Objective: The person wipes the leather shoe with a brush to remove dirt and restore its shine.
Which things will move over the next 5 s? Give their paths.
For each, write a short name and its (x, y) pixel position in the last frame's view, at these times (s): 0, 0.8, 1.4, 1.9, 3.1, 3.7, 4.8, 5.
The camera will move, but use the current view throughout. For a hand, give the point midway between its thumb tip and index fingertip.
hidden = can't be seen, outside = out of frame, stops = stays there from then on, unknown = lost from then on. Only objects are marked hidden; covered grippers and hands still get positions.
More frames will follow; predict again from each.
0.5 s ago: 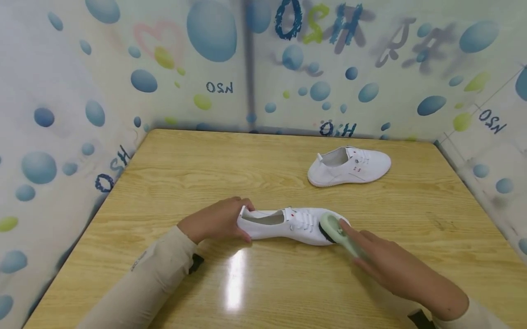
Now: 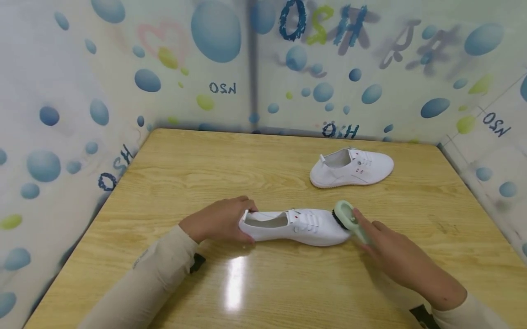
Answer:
white leather shoe: (295, 227) (296, 216) (294, 219) (295, 225) (292, 230) stops
light green shoe brush: (350, 220) (352, 206) (347, 214) (348, 213) (279, 216) (316, 214) (274, 217) (278, 219)
left hand: (251, 230) (255, 210) (244, 210) stops
right hand: (352, 228) (358, 216) (353, 223) (358, 223) (292, 218) (329, 221) (286, 220) (293, 221)

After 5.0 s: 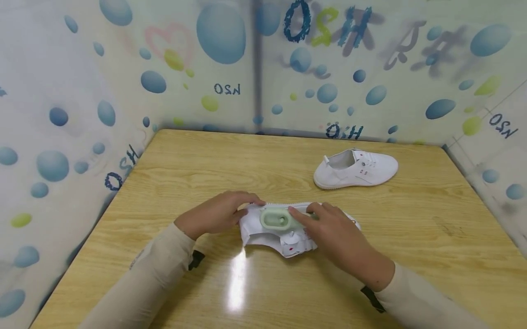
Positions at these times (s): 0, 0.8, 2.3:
white leather shoe: (296, 232) (296, 231) (293, 221)
light green shoe brush: (282, 219) (308, 220) (358, 208)
right hand: (297, 221) (320, 226) (369, 218)

